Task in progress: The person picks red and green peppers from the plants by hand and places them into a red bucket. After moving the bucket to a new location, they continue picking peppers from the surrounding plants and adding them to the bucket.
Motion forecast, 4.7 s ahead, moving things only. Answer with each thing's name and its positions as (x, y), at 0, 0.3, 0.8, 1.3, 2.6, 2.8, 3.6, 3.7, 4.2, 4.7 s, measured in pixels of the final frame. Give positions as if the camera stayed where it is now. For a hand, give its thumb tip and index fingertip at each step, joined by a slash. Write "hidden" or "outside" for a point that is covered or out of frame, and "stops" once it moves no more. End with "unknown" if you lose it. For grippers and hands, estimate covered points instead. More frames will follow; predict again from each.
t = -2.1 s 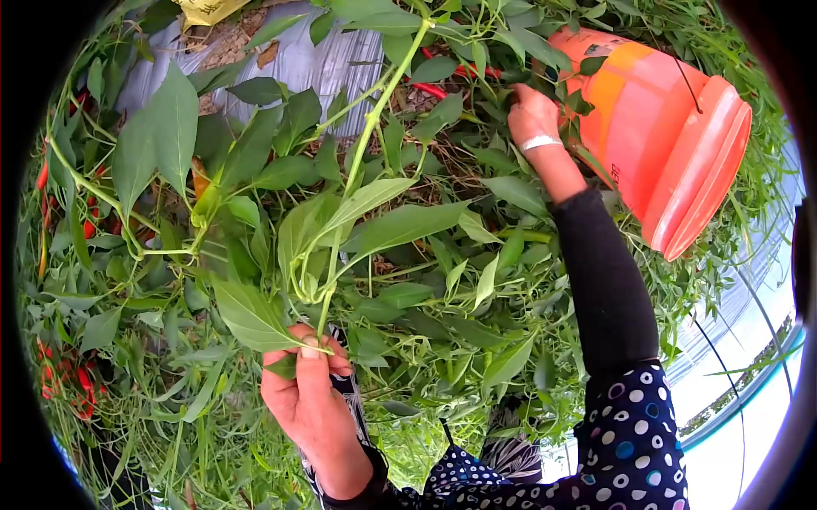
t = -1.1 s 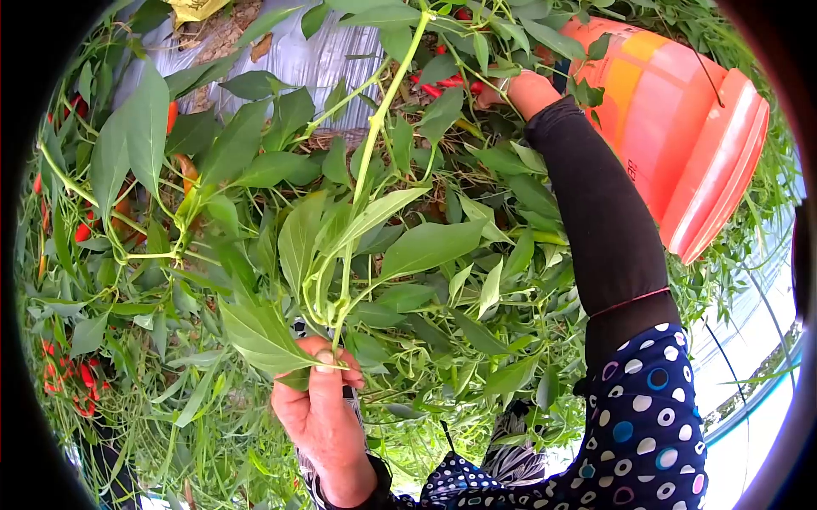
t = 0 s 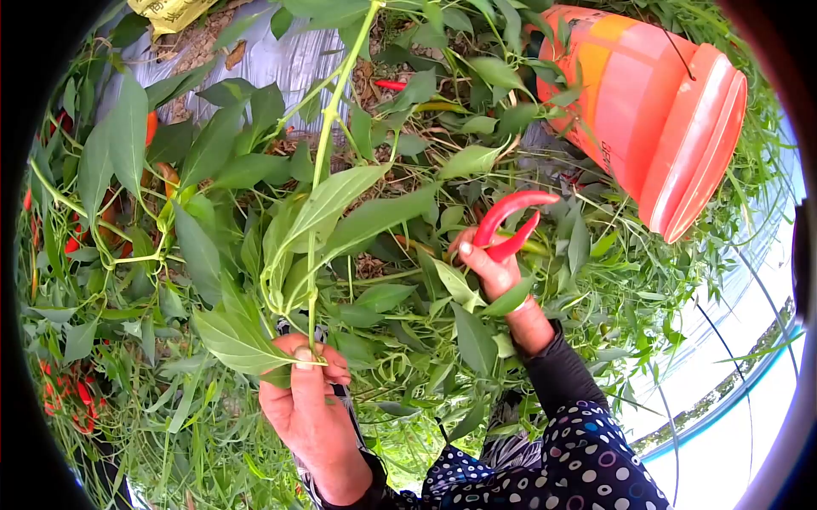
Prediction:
bunch of red peppers: (508, 222) (418, 163) (389, 103) (511, 202) (501, 122) (519, 141) (665, 378) (730, 337) hidden hidden
left hand: (299, 350)/(307, 345) (303, 357)/(311, 350) (302, 358)/(309, 348) (311, 348)/(318, 341) (315, 353)/(325, 346) (318, 349)/(325, 342) (370, 451)/(345, 429) (378, 477)/(355, 457) outside outside
right hand: (461, 244)/(461, 249) (426, 168)/(424, 150) (415, 109)/(419, 104) (463, 215)/(467, 208) (491, 104)/(494, 100) (499, 135)/(503, 131) (635, 388)/(658, 361) (703, 342)/(723, 306) (649, 393)/(652, 371) (556, 454)/(555, 444)

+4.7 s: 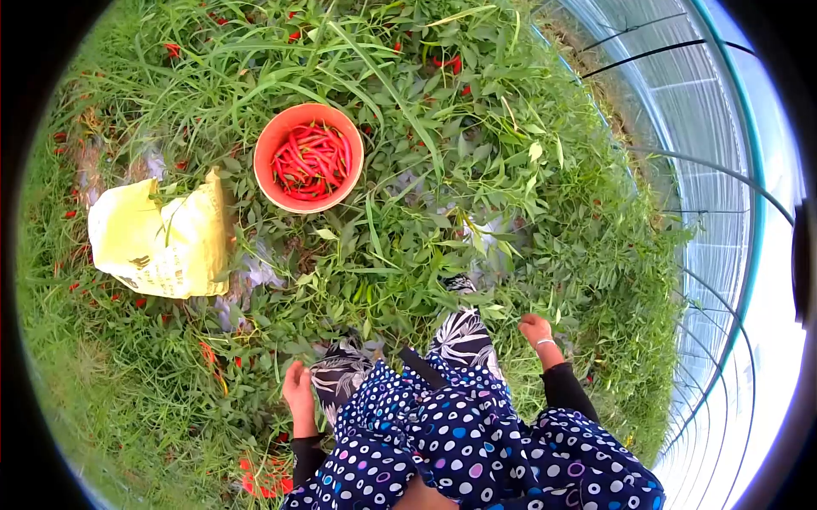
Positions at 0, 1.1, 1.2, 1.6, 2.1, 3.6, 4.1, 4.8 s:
pair of red peppers: hidden hidden hidden hidden hidden hidden (528, 129) (495, 67)
branch with green peppers: hidden hidden hidden hidden hidden (508, 91) (512, 102) (518, 108)
left hand: (306, 371)/(300, 362) (416, 239)/(403, 236) (414, 233)/(403, 230) (393, 204)/(387, 203) (424, 140)/(426, 141) (502, 123)/(494, 110) (507, 133)/(500, 120) (508, 137)/(503, 125)
right hand: (520, 324)/(524, 316) (600, 251)/(594, 250) (600, 240)/(594, 240) (561, 177)/(554, 174) (461, 71)/(460, 66) (513, 122)/(504, 127) (538, 141)/(531, 147) (507, 82)/(507, 85)

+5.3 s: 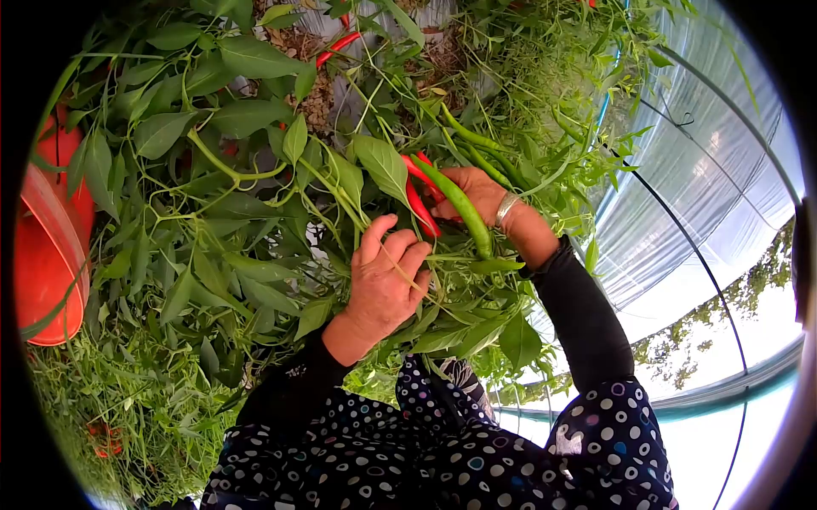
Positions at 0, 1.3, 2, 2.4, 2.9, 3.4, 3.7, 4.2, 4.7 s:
pair of red peppers: (424, 176) (451, 147) (497, 18) hidden hidden hidden hidden hidden hidden
branch with green peppers: (485, 261) (474, 271) (471, 278) (484, 261) (504, 234) (504, 234) hidden hidden hidden
leafy branch with a green pepper: hidden hidden hidden hidden hidden hidden hidden outside (408, 285)
left hand: (418, 273)/(426, 249) (419, 271)/(421, 251) (419, 278)/(419, 256) (402, 283)/(410, 258) (188, 212)/(138, 218) (209, 199)/(183, 171) (217, 199)/(202, 172) (159, 220)/(114, 209) (388, 320)/(378, 236)
right hand: (438, 212)/(437, 197) (449, 173)/(443, 159) (525, 67)/(496, 11) (155, 182)/(139, 159) (259, 214)/(237, 191) (291, 173)/(260, 155) (141, 132)/(166, 56) (355, 26)/(344, 5) (379, 275)/(382, 239)

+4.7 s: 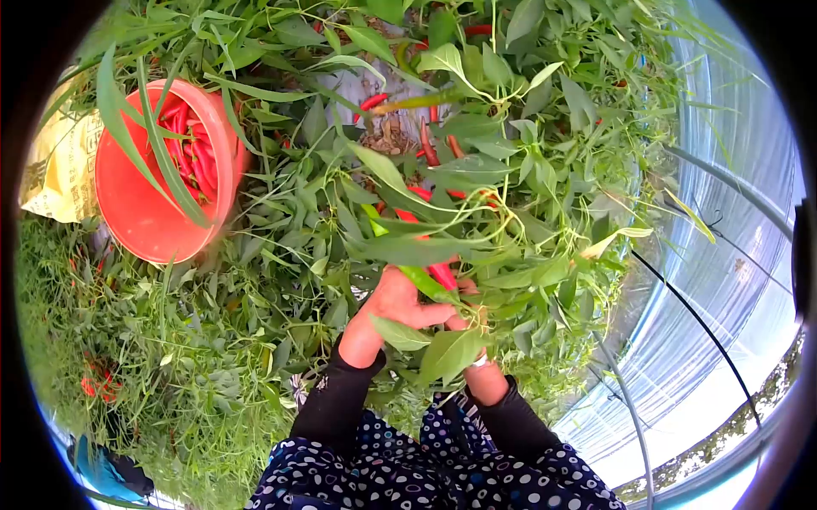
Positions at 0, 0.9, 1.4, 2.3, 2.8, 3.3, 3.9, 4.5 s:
bunch of red and brownish peppers: hidden (519, 258) (579, 349) (484, 339) (472, 465) hidden hidden hidden
bunch of red peppers: hidden hidden hidden hidden hidden hidden (424, 245) (512, 314)
leafy branch with a green pepper: (460, 303) (444, 331) (455, 344) (426, 345) (411, 337) (403, 328) (426, 323) (453, 331)
left hand: (446, 308)/(451, 259) (436, 345)/(454, 315) (444, 345)/(462, 309) (443, 343)/(440, 314) (433, 344)/(439, 313) (425, 340)/(424, 311) (436, 319)/(450, 307) (439, 317)/(453, 303)
right hand: (441, 303)/(447, 281) (505, 291)/(519, 273) (553, 348)/(546, 338) (462, 374)/(454, 351) (422, 486)/(413, 460) (373, 234)/(367, 223) (438, 258)/(445, 244) (482, 317)/(493, 308)

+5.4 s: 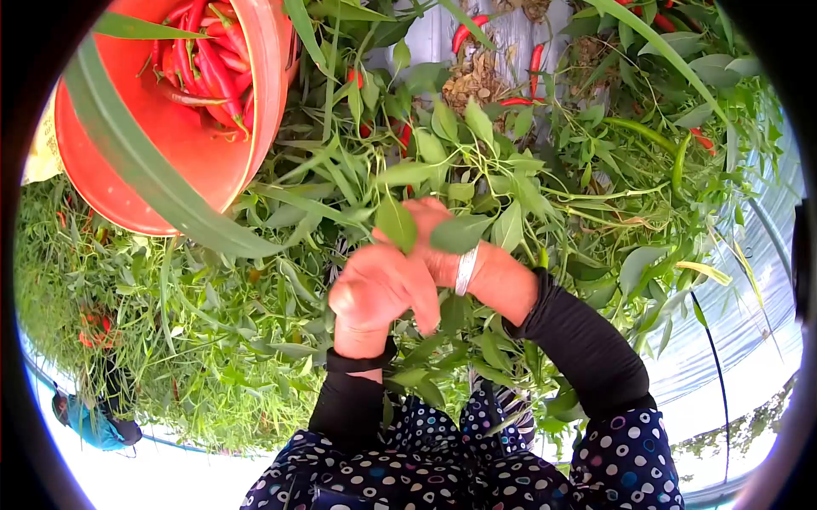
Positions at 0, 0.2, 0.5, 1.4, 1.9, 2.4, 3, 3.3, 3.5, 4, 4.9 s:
bunch of red peppers: (445, 309) (413, 300) (441, 298) (440, 122) (438, 135) (495, 205) (410, 424) (371, 467) (345, 456) (531, 172) (473, 154)
leafy branch with red peppers: hidden hidden hidden (410, 247) (416, 248) (415, 226) (425, 245) (435, 250) (425, 259) (424, 269) (399, 277)
left hand: (356, 294)/(405, 264) (380, 207)/(356, 177) (405, 212)/(380, 185) (397, 223)/(384, 191) (402, 225)/(390, 189) (421, 215)/(402, 176) (424, 219)/(439, 203) (404, 213)/(431, 208) (416, 205)/(450, 200) (425, 223)/(457, 224) (432, 260)/(440, 272)
right hand: (404, 259)/(387, 240) (410, 279)/(397, 264) (438, 262)/(418, 246) (423, 136)/(419, 141) (427, 120)/(412, 126) (449, 197)/(462, 185) (405, 402)/(411, 394) (357, 467)/(359, 456) (341, 444)/(347, 431) (532, 147)/(538, 140) (469, 136)/(471, 137)

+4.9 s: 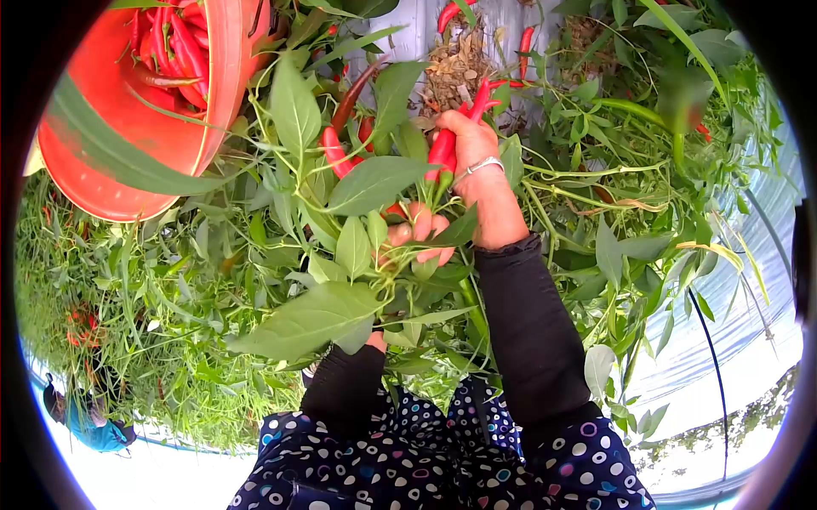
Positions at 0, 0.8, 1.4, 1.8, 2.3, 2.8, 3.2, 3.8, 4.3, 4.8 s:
bunch of red peppers: (457, 134) (140, 79) hidden hidden hidden hidden hidden hidden hidden hidden
bunch of red peppers: (336, 153) (336, 153) (476, 116) (370, 168) (438, 109) (445, 106) (402, 131) (370, 240) (394, 148) (362, 118)
leafy branch with red peppers: (370, 261) (354, 250) (359, 265) (372, 282) (396, 253) (363, 242) (333, 207) (329, 193) (330, 190) (325, 187)
left hand: (407, 242)/(417, 256) (418, 272)/(441, 266) (440, 285)/(465, 260) (464, 312)/(478, 293) (456, 293)/(463, 284) (364, 275)/(387, 265) (305, 184)/(323, 173) (346, 177)/(363, 163) (335, 200)/(355, 199) (346, 192)/(361, 208)
right hand: (451, 111)/(454, 113) (419, 59)/(404, 54) (484, 89)/(465, 102) (359, 190)/(376, 185) (424, 87)/(423, 84) (423, 88)/(422, 89) (378, 153)/(380, 141) (387, 236)/(380, 214) (383, 130)/(368, 136) (350, 106)/(333, 109)

